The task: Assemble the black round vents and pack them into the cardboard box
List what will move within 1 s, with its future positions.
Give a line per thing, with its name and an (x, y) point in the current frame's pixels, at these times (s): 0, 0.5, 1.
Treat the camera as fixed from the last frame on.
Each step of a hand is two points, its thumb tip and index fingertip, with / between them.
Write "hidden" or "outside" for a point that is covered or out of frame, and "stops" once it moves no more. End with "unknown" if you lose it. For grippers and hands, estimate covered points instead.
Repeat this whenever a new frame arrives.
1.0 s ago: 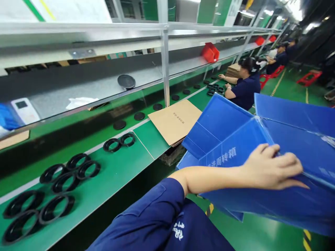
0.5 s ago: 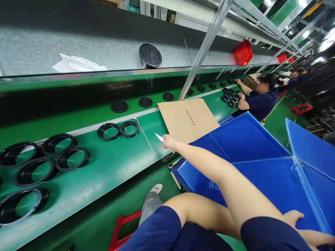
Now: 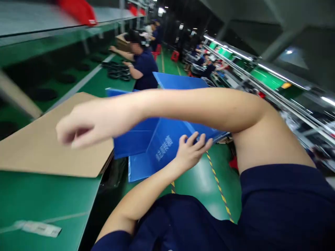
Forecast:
blue corrugated plastic box with loose flaps: (165, 132) (214, 125) (230, 132)
left hand: (201, 149)/(210, 143) (211, 141)/(226, 133) (228, 151)/(226, 145)
right hand: (68, 150)/(69, 155) (235, 138)/(236, 129) (238, 139)/(230, 142)

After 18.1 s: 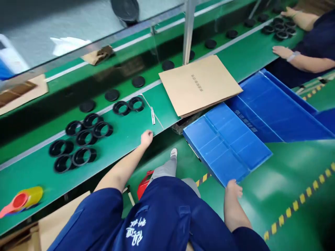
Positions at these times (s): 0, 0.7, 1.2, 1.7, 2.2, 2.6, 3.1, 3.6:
white utility knife: (153, 116) (188, 129) (207, 115) (209, 118) (240, 146) (273, 177) (273, 160) (271, 160)
left hand: (153, 133)/(151, 132) (193, 138)/(192, 137) (177, 150)/(177, 153) (178, 150)/(177, 152) (176, 157)/(175, 156) (187, 154)/(187, 152) (196, 159)/(194, 157) (198, 162)/(197, 160)
right hand: (231, 171)/(235, 174) (189, 132)/(187, 134) (210, 117)/(207, 114) (208, 122)/(209, 120) unknown

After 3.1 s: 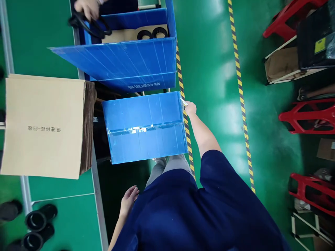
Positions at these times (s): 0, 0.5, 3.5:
white utility knife: (184, 103) (185, 103) (109, 127)
taped blue corrugated plastic box: (145, 128) (145, 128) (166, 126)
left hand: (137, 188)/(136, 187) (142, 186)/(140, 185) (107, 125)/(110, 125)
right hand: (188, 105)/(187, 103) (188, 104)/(186, 103) (187, 130)/(196, 129)

